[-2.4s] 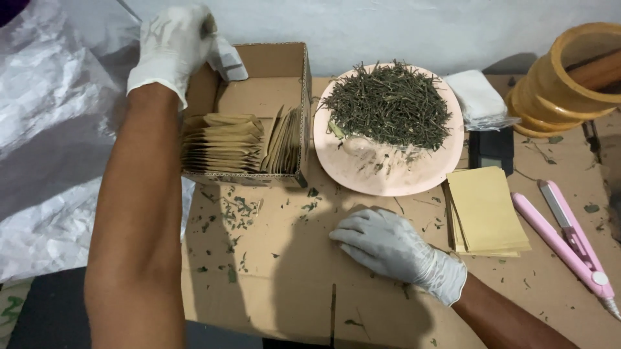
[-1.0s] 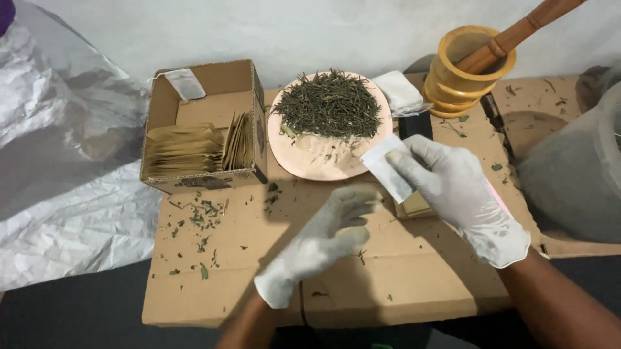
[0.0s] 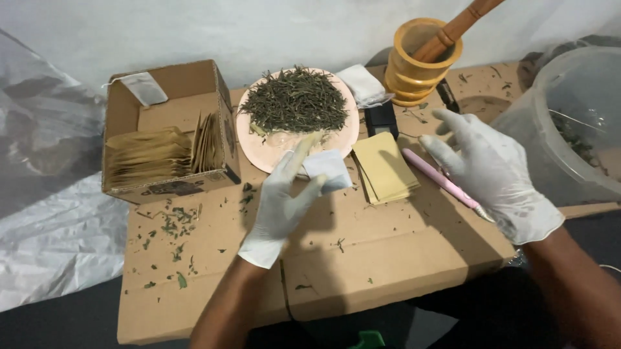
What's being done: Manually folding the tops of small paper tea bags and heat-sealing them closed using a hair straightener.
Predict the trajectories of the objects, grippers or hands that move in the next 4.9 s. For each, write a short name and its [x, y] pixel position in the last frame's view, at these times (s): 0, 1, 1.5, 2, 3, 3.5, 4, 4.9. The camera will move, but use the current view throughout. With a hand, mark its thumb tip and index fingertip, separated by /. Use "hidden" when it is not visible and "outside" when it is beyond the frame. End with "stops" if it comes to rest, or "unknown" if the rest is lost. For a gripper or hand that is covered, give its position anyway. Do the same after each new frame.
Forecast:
white filter tea bag: [328, 171] [340, 191] [358, 205] [359, 212] [358, 213] hidden hidden hidden
pink hair straightener: [444, 183] [448, 186] [399, 200] [387, 201] [384, 201] [379, 203] [378, 205] [367, 202]
left hand: [326, 177]/[313, 135] [336, 198]/[328, 159] [352, 208]/[348, 178] [354, 210]/[351, 178] [354, 214]/[353, 178] [352, 218]/[348, 183] [348, 219]/[346, 190] [345, 215]/[344, 187]
right hand: [426, 139]/[432, 115] [445, 198]/[436, 172] [395, 216]/[389, 189] [380, 214]/[371, 188] [371, 209]/[369, 193] [374, 211]/[364, 194] [373, 215]/[361, 195] [378, 212]/[354, 196]

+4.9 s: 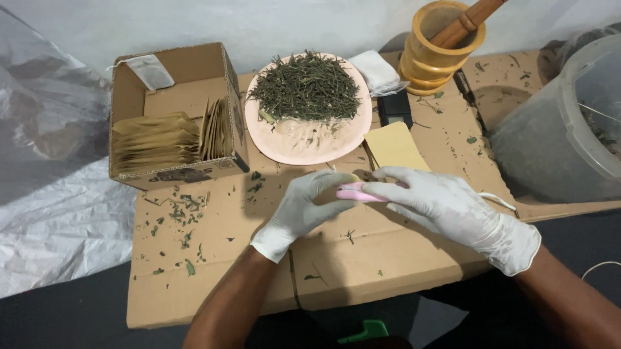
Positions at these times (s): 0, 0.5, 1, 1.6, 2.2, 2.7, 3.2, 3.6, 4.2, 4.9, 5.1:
pink hair straightener: [380, 195] [378, 195] [380, 195] [382, 191] [383, 195] [381, 197] [380, 193] [381, 195] [383, 198] [382, 190] [385, 182]
left hand: [357, 207]/[356, 178] [356, 205]/[356, 179] [356, 204]/[357, 178] [356, 204]/[357, 174] [356, 206]/[358, 179] [354, 207]/[356, 180] [356, 207]/[355, 177] [355, 205]/[356, 178] [357, 207]/[358, 180] [360, 201]/[355, 172] [362, 195]/[353, 178]
right hand: [391, 205]/[368, 188] [392, 205]/[368, 183] [392, 207]/[368, 182] [399, 210]/[362, 187] [399, 214]/[358, 198] [391, 211]/[366, 177] [387, 210]/[356, 196] [392, 214]/[349, 195] [376, 213]/[370, 183] [373, 201]/[369, 183] [375, 190]/[368, 177]

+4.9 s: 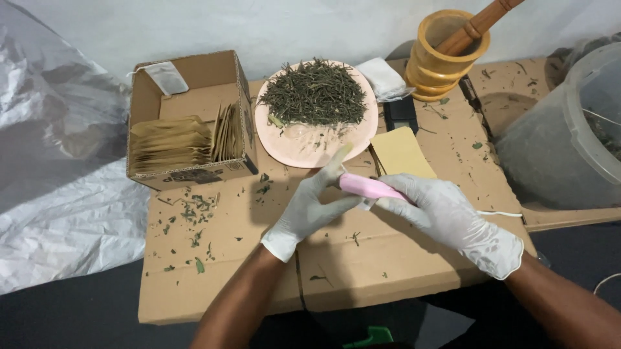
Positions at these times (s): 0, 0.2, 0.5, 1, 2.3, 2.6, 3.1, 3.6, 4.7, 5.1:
white filter tea bag: [365, 201] [361, 194] [363, 183] [361, 183] [359, 195] [361, 195] [354, 183] [349, 177] [343, 171] [344, 170]
pink hair straightener: [386, 192] [388, 185] [394, 178] [393, 181] [368, 196] [374, 194] [389, 192] [469, 158] [462, 163] [458, 164]
left hand: [364, 201]/[359, 173] [366, 196]/[357, 179] [359, 185]/[353, 165] [364, 190]/[365, 184] [365, 187]/[366, 192] [365, 186]/[367, 189] [358, 181]/[361, 186] [341, 180]/[349, 182] [336, 175]/[346, 178] [335, 175]/[343, 175]
right hand: [377, 202]/[374, 184] [379, 192]/[373, 179] [384, 180]/[377, 179] [385, 182]/[378, 191] [376, 187]/[380, 201] [378, 188]/[381, 199] [386, 187]/[380, 170] [458, 164]/[466, 140] [444, 169]/[469, 156] [414, 193]/[417, 144]

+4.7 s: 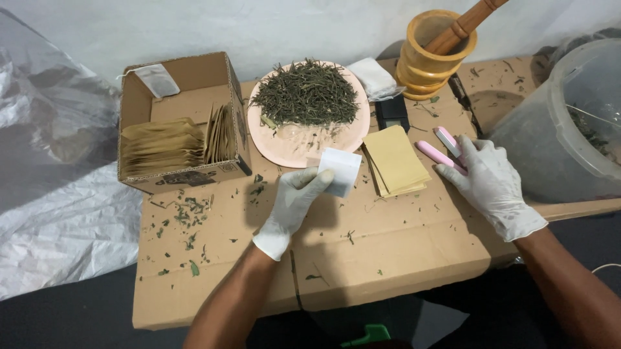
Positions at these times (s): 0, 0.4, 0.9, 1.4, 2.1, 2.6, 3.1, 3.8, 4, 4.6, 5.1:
white filter tea bag: [338, 172] [338, 171] [336, 167] [330, 166] [338, 172] [341, 173] [354, 185] [354, 187] [349, 186] [351, 185] [378, 165]
brown paper envelope: [396, 159] [396, 159] [396, 159] [387, 165] [387, 156] [382, 147] [348, 192] [335, 207] [337, 204] [344, 203] [324, 183]
left hand: [331, 176]/[341, 178] [330, 175]/[338, 175] [336, 169]/[340, 174] [331, 167]/[335, 170] [330, 176]/[338, 181] [333, 182]/[339, 182] [352, 192]/[355, 185] [345, 192]/[351, 196] [343, 191]/[352, 188] [348, 190]/[349, 192] [322, 160]/[335, 165]
right hand: [437, 168]/[461, 154] [409, 192]/[410, 143] [401, 196]/[391, 168] [403, 193]/[397, 179] [427, 172]/[404, 156] [412, 138]/[411, 135] [372, 171]/[370, 179] [349, 185]/[328, 151] [358, 180]/[337, 147] [360, 175]/[358, 169] [382, 156]/[373, 147]

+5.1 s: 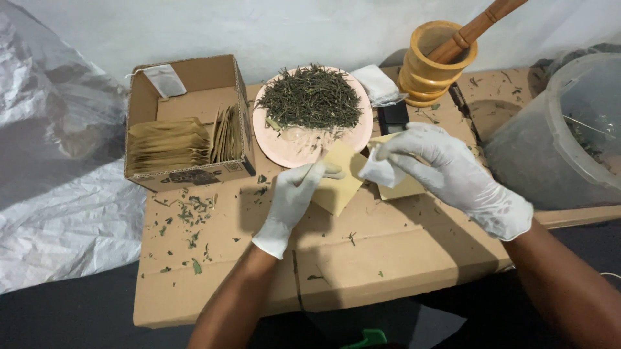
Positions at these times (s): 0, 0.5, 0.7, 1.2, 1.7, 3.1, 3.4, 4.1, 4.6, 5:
white filter tea bag: [381, 168] [396, 179] [378, 204] [373, 208] hidden hidden hidden hidden [397, 169] [391, 166]
brown paper envelope: [337, 178] [345, 190] [345, 194] [346, 192] [352, 188] [345, 191] [356, 201] [357, 187] [346, 186] [350, 191]
left hand: [327, 162]/[339, 167] [337, 180]/[336, 194] [339, 186]/[335, 196] [340, 188]/[334, 195] [348, 185]/[333, 195] [344, 215]/[353, 154] [355, 224]/[365, 172] [365, 206]/[360, 159] [359, 209]/[343, 151] [362, 214]/[349, 154]
right hand: [386, 159]/[377, 150] [392, 156]/[384, 165] [363, 178]/[356, 189] [364, 192]/[364, 193] [343, 203]/[357, 202] [363, 194]/[364, 185] [363, 214]/[376, 205] [370, 191]/[364, 187] [386, 177]/[380, 162] [390, 160]/[381, 145]

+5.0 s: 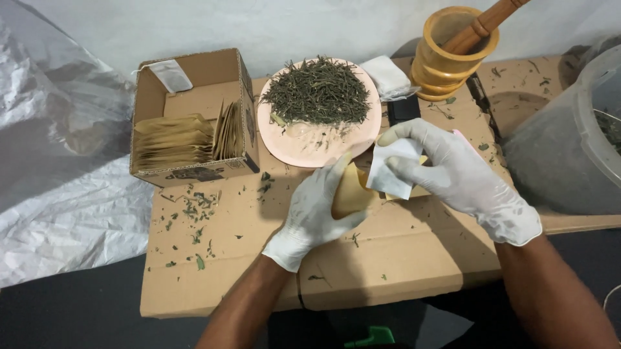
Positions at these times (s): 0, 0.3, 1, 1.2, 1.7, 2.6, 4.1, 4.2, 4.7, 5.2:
white filter tea bag: [393, 168] [382, 169] [369, 161] [369, 159] [364, 162] [361, 161] [350, 185] [349, 187] hidden hidden
brown paper envelope: [351, 191] [355, 194] [348, 186] [347, 185] [345, 181] [341, 180] [336, 186] [336, 188] [341, 176] [347, 187]
left hand: [364, 215]/[351, 153] [369, 217]/[354, 152] [365, 209]/[333, 145] [366, 211]/[334, 149] [357, 203]/[331, 142] [355, 196]/[327, 143] [352, 198]/[338, 159] [354, 199]/[340, 161] [356, 193]/[312, 139] [346, 199]/[350, 192]
right hand: [392, 161]/[383, 145] [382, 162]/[373, 147] [362, 157]/[365, 133] [369, 152]/[364, 132] [363, 163]/[363, 145] [366, 166]/[364, 158] [344, 204]/[339, 200] [347, 207]/[346, 206] [361, 190]/[335, 180] [362, 206]/[356, 215]

